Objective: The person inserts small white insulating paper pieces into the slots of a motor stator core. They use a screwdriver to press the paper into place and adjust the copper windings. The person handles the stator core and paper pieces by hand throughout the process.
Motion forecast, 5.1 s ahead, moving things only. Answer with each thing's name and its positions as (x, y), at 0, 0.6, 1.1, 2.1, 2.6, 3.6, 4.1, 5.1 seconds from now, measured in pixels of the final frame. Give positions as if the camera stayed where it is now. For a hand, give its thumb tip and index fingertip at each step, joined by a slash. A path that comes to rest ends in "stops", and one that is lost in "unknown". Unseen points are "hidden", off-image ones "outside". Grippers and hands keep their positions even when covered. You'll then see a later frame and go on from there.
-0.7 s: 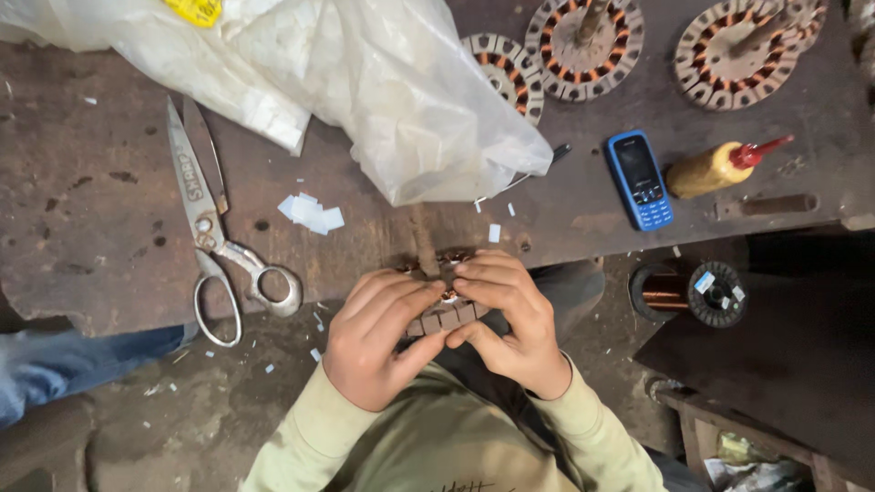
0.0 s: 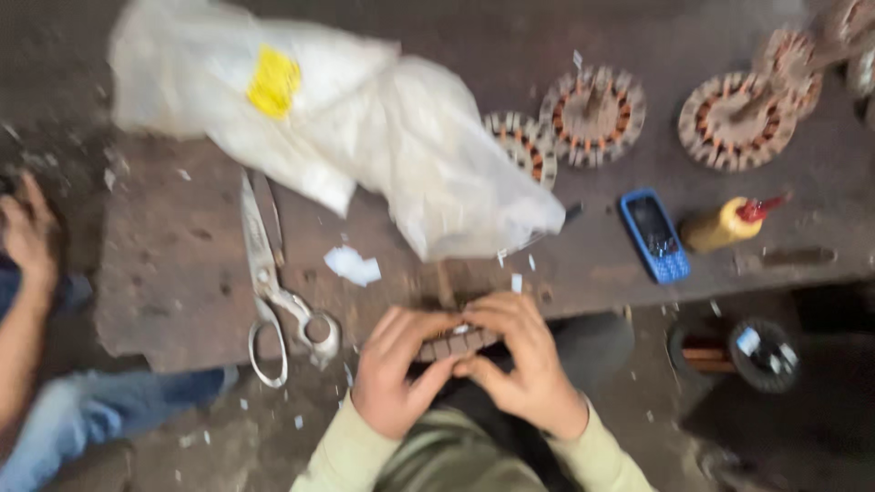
copper-wound stator core with shaft: (451, 339) (455, 330) (463, 319) (455, 334) (463, 338) (462, 344) (472, 325) (490, 327)
black-handled screwdriver: (544, 230) (544, 230) (544, 230) (544, 230) (544, 230) (534, 259) (564, 271) (683, 319)
left hand: (456, 361)/(448, 320) (462, 347)/(446, 316) (466, 332)/(443, 294) (452, 348)/(445, 318) (461, 349)/(449, 318) (457, 356)/(447, 321) (464, 344)/(445, 315) (494, 339)/(487, 306)
right hand: (456, 365)/(472, 312) (465, 342)/(487, 287) (485, 307)/(489, 284) (467, 343)/(464, 310) (529, 309)/(516, 276) (536, 247)/(566, 241) (556, 216)/(576, 221) (685, 351)/(708, 336)

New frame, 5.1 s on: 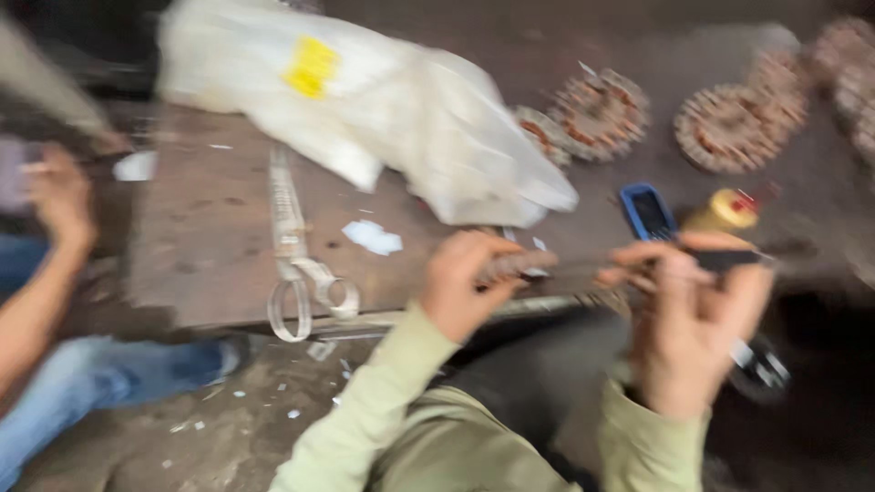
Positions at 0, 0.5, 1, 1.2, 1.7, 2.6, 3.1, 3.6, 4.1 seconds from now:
copper-wound stator core with shaft: (514, 268) (505, 268) (497, 273) (499, 271) (502, 273) (493, 264) (484, 253) (473, 258) (487, 260)
black-handled screwdriver: (677, 262) (591, 258) (573, 273) (581, 272) (607, 257) (625, 248) (564, 239) (591, 257) (591, 257)
left hand: (516, 281)/(512, 249) (515, 285)/(508, 248) (509, 287)/(498, 257) (509, 287)/(496, 259) (513, 289)/(497, 261) (498, 276)/(484, 249) (444, 249)/(436, 207) (393, 254)/(393, 235) (367, 244)/(367, 236)
right hand: (678, 260)/(696, 251) (589, 259)/(613, 241) (566, 273)/(590, 256) (581, 274)/(606, 261) (608, 256)/(628, 241) (610, 230)/(620, 207) (558, 242)/(560, 220) (507, 265)/(520, 220) (525, 271)/(541, 224)

